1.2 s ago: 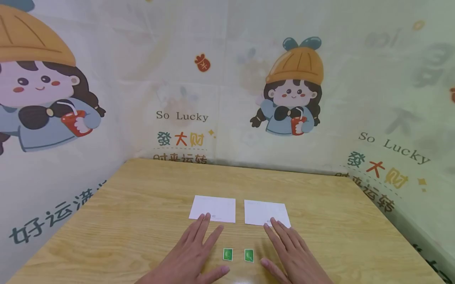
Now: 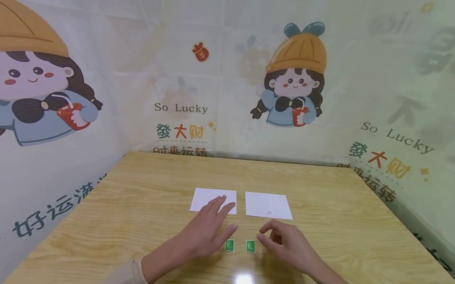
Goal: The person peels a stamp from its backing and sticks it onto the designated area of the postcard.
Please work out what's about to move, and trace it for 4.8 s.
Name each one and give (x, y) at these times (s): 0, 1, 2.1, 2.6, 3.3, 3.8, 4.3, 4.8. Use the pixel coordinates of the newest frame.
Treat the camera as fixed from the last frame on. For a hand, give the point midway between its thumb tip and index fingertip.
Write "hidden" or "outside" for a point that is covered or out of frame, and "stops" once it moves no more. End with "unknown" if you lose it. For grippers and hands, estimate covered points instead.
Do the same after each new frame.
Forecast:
green postage stamp: (250, 246) (251, 247) (251, 248) (251, 248) (251, 248) (252, 244) (254, 236) (257, 231)
left hand: (235, 217) (250, 208) (248, 213) (248, 214) (247, 211) (248, 218) (250, 223) (253, 234)
right hand: (258, 239) (254, 245) (254, 249) (253, 249) (254, 248) (255, 244) (257, 240) (262, 235)

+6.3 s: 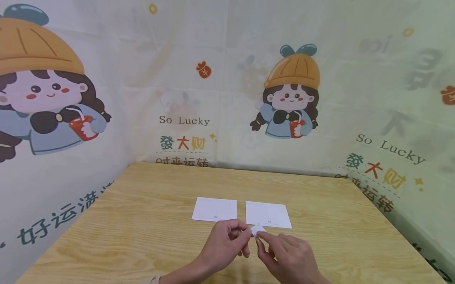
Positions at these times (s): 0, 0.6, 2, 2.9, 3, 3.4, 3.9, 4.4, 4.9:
green postage stamp: (257, 231) (257, 233) (257, 238) (254, 238) (254, 237) (254, 240) (253, 242) (261, 239) (272, 227)
white stamp backing paper: hidden hidden (268, 225) (273, 260) stops
left hand: (254, 238) (256, 241) (253, 246) (250, 245) (250, 245) (249, 246) (250, 249) (250, 242) (244, 225)
right hand: (260, 244) (261, 246) (273, 238) (269, 240) (267, 244) (261, 253) (263, 253) (268, 245) (278, 235)

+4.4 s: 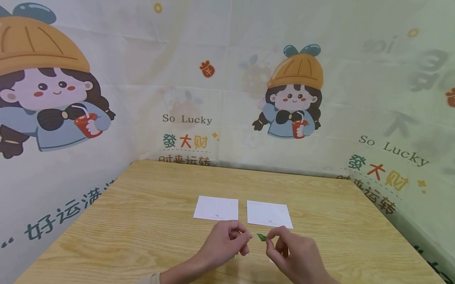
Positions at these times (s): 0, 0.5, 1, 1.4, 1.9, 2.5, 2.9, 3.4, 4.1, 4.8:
green postage stamp: (262, 237) (273, 227) (280, 218) (285, 215) (287, 211) (286, 208) (286, 208) stops
left hand: (252, 241) (246, 223) (247, 212) (250, 210) (254, 210) (250, 214) (249, 217) stops
right hand: (269, 244) (280, 234) (285, 224) (289, 220) (291, 217) (292, 213) (292, 212) (291, 213) stops

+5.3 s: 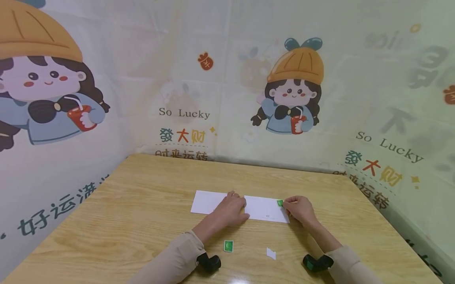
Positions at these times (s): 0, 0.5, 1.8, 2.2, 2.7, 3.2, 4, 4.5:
right hand: (286, 207) (285, 207) (274, 212) (274, 212) (274, 212) (276, 212) (278, 210) (280, 208)

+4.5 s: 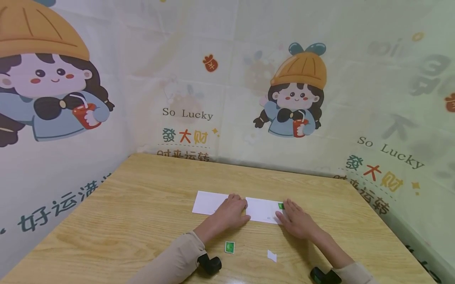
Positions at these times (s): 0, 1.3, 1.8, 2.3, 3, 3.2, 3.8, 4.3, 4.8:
left hand: (248, 216) (257, 210) (243, 214) (226, 214) (206, 211) (202, 211) (196, 209) (196, 209) (196, 213)
right hand: (282, 210) (278, 208) (271, 215) (261, 220) (245, 230) (241, 232) (237, 242) (234, 245) (234, 249)

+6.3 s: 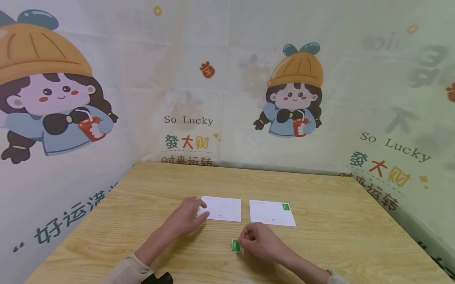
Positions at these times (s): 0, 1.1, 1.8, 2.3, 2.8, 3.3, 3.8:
green postage stamp: (236, 246) (240, 226) (241, 225) (241, 223) (242, 223) (239, 225) (239, 227)
left hand: (205, 215) (233, 224) (239, 230) (239, 231) (239, 233) (241, 235) (241, 241)
right hand: (238, 246) (248, 229) (247, 232) (243, 235) (242, 235) (242, 237) (243, 239)

